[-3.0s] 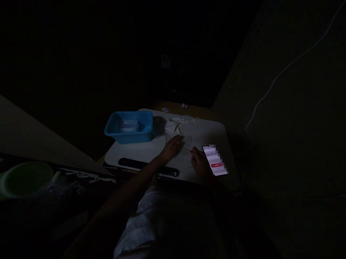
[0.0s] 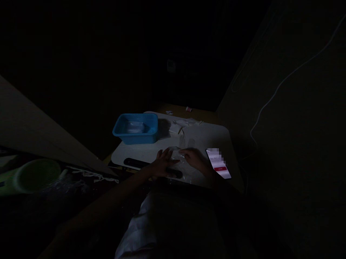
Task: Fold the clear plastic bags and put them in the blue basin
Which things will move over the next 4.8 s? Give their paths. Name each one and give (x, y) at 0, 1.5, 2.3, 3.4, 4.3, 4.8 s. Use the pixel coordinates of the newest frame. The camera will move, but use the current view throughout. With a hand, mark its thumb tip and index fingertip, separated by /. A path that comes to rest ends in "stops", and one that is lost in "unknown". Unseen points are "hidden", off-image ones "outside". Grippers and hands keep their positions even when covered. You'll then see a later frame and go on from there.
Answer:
clear plastic glove: (182, 160) (187, 155) (189, 154) (186, 155) stops
left hand: (175, 178)/(179, 161) (178, 162)/(182, 160) (178, 158)/(180, 153) (173, 153)/(172, 159) (173, 164)/(173, 153) (171, 161)/(171, 152)
right hand: (186, 155)/(178, 153) (197, 166)/(194, 158) (196, 160)/(195, 163) (199, 159)/(198, 153) (202, 163)/(202, 159) (199, 163)/(200, 156)

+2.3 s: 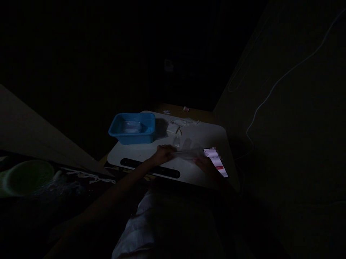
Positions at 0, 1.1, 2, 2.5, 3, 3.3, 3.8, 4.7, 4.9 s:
clear plastic glove: (187, 153) (184, 155) (185, 156) (183, 155) (183, 154) (183, 155) (183, 154) (182, 154) (180, 151)
left hand: (175, 157)/(177, 153) (170, 153)/(170, 159) (171, 164)/(171, 153) (168, 160)/(168, 152) (181, 163)/(181, 152) (179, 163)/(175, 152) (174, 161)/(172, 151) unknown
right hand: (194, 160)/(193, 162) (196, 159)/(195, 152) (199, 162)/(200, 158) (196, 162)/(198, 156) (196, 163)/(196, 156) (196, 163)/(196, 156) (197, 160)/(195, 152) (185, 162)/(190, 153) (175, 160)/(177, 150)

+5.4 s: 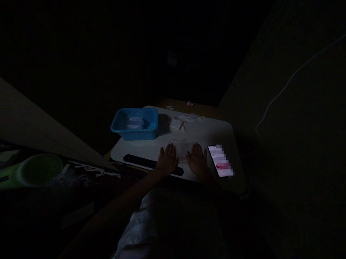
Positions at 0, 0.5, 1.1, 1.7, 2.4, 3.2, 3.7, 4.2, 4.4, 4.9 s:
left hand: (178, 157)/(175, 147) (177, 157)/(175, 147) (191, 155)/(191, 145) (178, 151)/(176, 142) (179, 151)/(176, 142) (179, 150)/(178, 141) (182, 163)/(186, 155) (182, 163)/(185, 156) (181, 163)/(185, 156) (184, 165)/(188, 155)

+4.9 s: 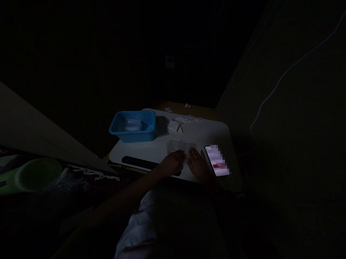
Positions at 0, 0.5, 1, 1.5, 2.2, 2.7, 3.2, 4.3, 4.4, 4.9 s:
clear plastic glove: (182, 149) (181, 148) (186, 151) (182, 153) (184, 151) (183, 157) stops
left hand: (182, 166)/(186, 156) (183, 161)/(188, 156) (183, 157)/(188, 153) (178, 146)/(181, 145) (175, 151)/(175, 151) (169, 153)/(175, 155) (176, 155)/(181, 147) (175, 161)/(178, 150) stops
right hand: (188, 159)/(187, 151) (189, 159)/(187, 151) (200, 150)/(196, 144) (191, 147)/(186, 151) (192, 152)/(191, 153) (195, 151)/(193, 149) (194, 153)/(194, 147) (173, 158)/(177, 148) (173, 158)/(177, 148) unknown

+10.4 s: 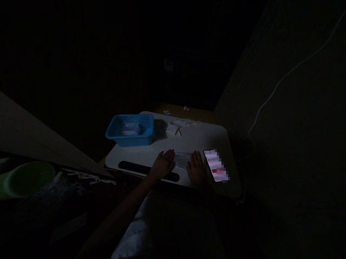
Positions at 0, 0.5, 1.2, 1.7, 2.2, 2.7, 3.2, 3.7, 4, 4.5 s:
left hand: (174, 162)/(176, 154) (170, 155)/(173, 150) (166, 157)/(171, 152) (170, 158)/(175, 151) (171, 160)/(175, 154) (170, 160)/(175, 155) (172, 160)/(175, 152) stops
right hand: (188, 162)/(191, 153) (185, 162)/(186, 155) (186, 163)/(186, 155) (185, 163)/(187, 155) (196, 163)/(200, 150) (192, 163)/(200, 149) (179, 162)/(180, 151) (182, 162)/(187, 153) (183, 162)/(186, 152) (174, 165)/(177, 155)

